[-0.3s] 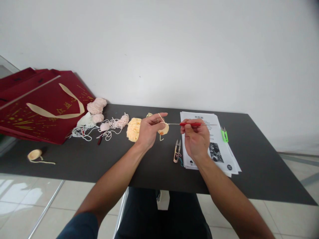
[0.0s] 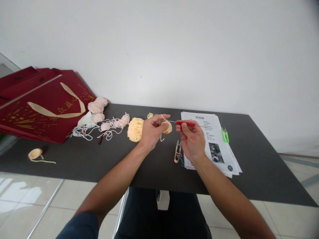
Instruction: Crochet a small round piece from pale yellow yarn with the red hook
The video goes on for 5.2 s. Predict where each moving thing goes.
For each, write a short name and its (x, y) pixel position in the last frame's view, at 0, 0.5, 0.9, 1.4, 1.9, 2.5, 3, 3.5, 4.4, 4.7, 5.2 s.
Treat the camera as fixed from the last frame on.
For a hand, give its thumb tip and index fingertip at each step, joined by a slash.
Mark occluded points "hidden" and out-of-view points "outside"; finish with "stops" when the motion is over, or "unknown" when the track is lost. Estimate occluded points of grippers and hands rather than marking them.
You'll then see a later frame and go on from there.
red crochet hook: (186, 123) (183, 130) (184, 126) (190, 124) (190, 126) (183, 123) (182, 125) (183, 124) (190, 127) (187, 130) (181, 133)
small round yellow crochet piece: (167, 128) (168, 127) (166, 127) (164, 128) (158, 128) (168, 128) (168, 128) (168, 129) (168, 128) (167, 127) (168, 123)
left hand: (171, 125)/(170, 116) (171, 121)/(167, 112) (170, 121)/(168, 113) (168, 124)/(168, 113) (162, 127)/(167, 121) (172, 126)/(172, 121) (172, 126)/(172, 119) (171, 126)/(169, 113) (168, 124)/(166, 113) (167, 122)/(164, 113) (168, 120)/(164, 112)
right hand: (182, 122)/(183, 122) (177, 129)/(178, 125) (180, 126)/(181, 124) (185, 124)/(189, 123) (184, 126)/(189, 125) (180, 123)/(182, 123) (179, 123)/(180, 123) (181, 123)/(182, 123) (184, 125)/(187, 125) (181, 128)/(183, 128) (175, 133)/(174, 129)

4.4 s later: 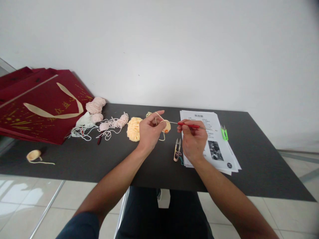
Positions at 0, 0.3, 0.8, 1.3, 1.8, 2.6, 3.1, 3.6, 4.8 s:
red crochet hook: (189, 125) (186, 129) (180, 132) (186, 123) (188, 126) (184, 122) (183, 126) (183, 123) (183, 122)
left hand: (167, 122)/(164, 112) (166, 121)/(162, 112) (167, 119)/(163, 110) (169, 124)/(167, 112) (166, 123)/(165, 112) (169, 125)/(169, 119) (169, 121)/(167, 112) (168, 121)/(167, 112) (169, 123)/(170, 120)
right hand: (183, 124)/(186, 124) (180, 127)/(182, 126) (174, 131)/(173, 128) (180, 123)/(182, 122) (181, 125)/(183, 124) (180, 121)/(181, 121) (178, 125)/(178, 123) (179, 123)/(180, 121) (181, 121)/(182, 121)

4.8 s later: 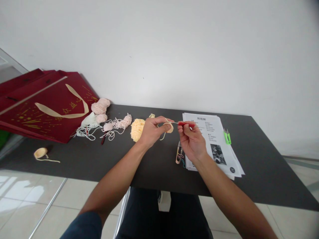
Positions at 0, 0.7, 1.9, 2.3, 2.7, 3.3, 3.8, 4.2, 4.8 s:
red crochet hook: (186, 124) (185, 123) (185, 122) (159, 121) (144, 117) (159, 120) (140, 114) (142, 127) (142, 134)
small round yellow crochet piece: (169, 128) (170, 131) (154, 133) (132, 132) (120, 129) (134, 130) (117, 127) (120, 135) (116, 141)
pale yellow yarn ball: (138, 129) (138, 129) (138, 129) (138, 129) (138, 129) (138, 129) (138, 129) (138, 129) (140, 138)
loose tangle of yellow yarn: (152, 116) (152, 116) hidden (151, 124) (159, 120) (146, 123) (124, 155) (129, 155) (172, 121)
left hand: (173, 126)/(173, 123) (174, 123)/(173, 125) (164, 123)/(163, 124) (141, 121)/(142, 123) (126, 118)/(129, 120) (141, 120)/(142, 121) (124, 117)/(124, 119) (127, 127)/(128, 128) (124, 131)/(127, 132)
right hand: (184, 124)/(185, 124) (182, 124)/(183, 122) (154, 135)/(151, 128) (154, 129)/(149, 123) (162, 114)/(164, 117) (148, 127)/(146, 118) (151, 146)/(145, 146) (133, 167)/(134, 159) (138, 147)/(139, 132)

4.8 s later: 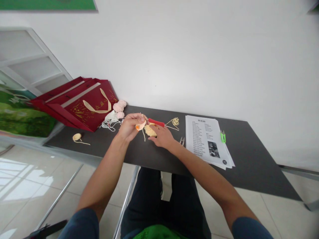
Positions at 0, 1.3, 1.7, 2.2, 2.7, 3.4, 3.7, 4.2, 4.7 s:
red crochet hook: (157, 122) (173, 119) (188, 115) (190, 114) (189, 119) (190, 120) (192, 120) (190, 123) (190, 124)
small round yellow crochet piece: (141, 125) (155, 123) (173, 120) (176, 118) (175, 121) stops
pale yellow yarn ball: (151, 131) (163, 114) (160, 116) stops
left hand: (146, 119)/(147, 120) (161, 116)/(162, 116) (179, 113)/(178, 114) (180, 117)/(179, 114) (177, 118)/(177, 114) (178, 120)/(177, 115) (176, 120)/(176, 115) stops
right hand: (150, 137)/(150, 126) (166, 125)/(162, 120) (186, 118)/(185, 110) (186, 113)/(186, 114) (185, 117)/(185, 117) (186, 118)/(187, 119) (186, 119)/(188, 119) (183, 122)/(185, 121) (183, 123)/(184, 122)

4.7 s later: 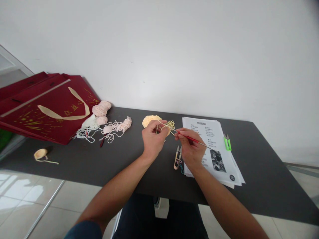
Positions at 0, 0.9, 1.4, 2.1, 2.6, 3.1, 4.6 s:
red crochet hook: (188, 137) (189, 135) (183, 140) (189, 133) (185, 139) (185, 139) (181, 142)
right hand: (179, 134)/(181, 134) (180, 132)/(182, 131) (175, 138)/(174, 137) (181, 131)/(183, 129) (177, 135)/(177, 135) (177, 135)/(178, 133) (173, 137)/(173, 134)

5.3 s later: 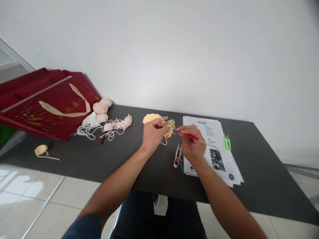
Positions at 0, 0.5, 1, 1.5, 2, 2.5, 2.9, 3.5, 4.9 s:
red crochet hook: (188, 135) (195, 128) (187, 128) (186, 129) (185, 137) (187, 129) (182, 140) (192, 128) (186, 129)
left hand: (170, 127)/(169, 118) (170, 130)/(173, 121) (172, 128)/(172, 122) (172, 125)/(172, 121) (173, 123)/(166, 113) (172, 126)/(166, 112) (173, 124)/(165, 111) (172, 126)/(167, 111) (173, 127)/(166, 109)
right hand: (181, 132)/(182, 133) (186, 127)/(191, 128) (182, 127)/(183, 126) (183, 125)/(179, 125) (177, 134)/(176, 130) (182, 127)/(180, 126) (176, 137)/(174, 132) (187, 126)/(189, 127) (184, 126)/(183, 127)

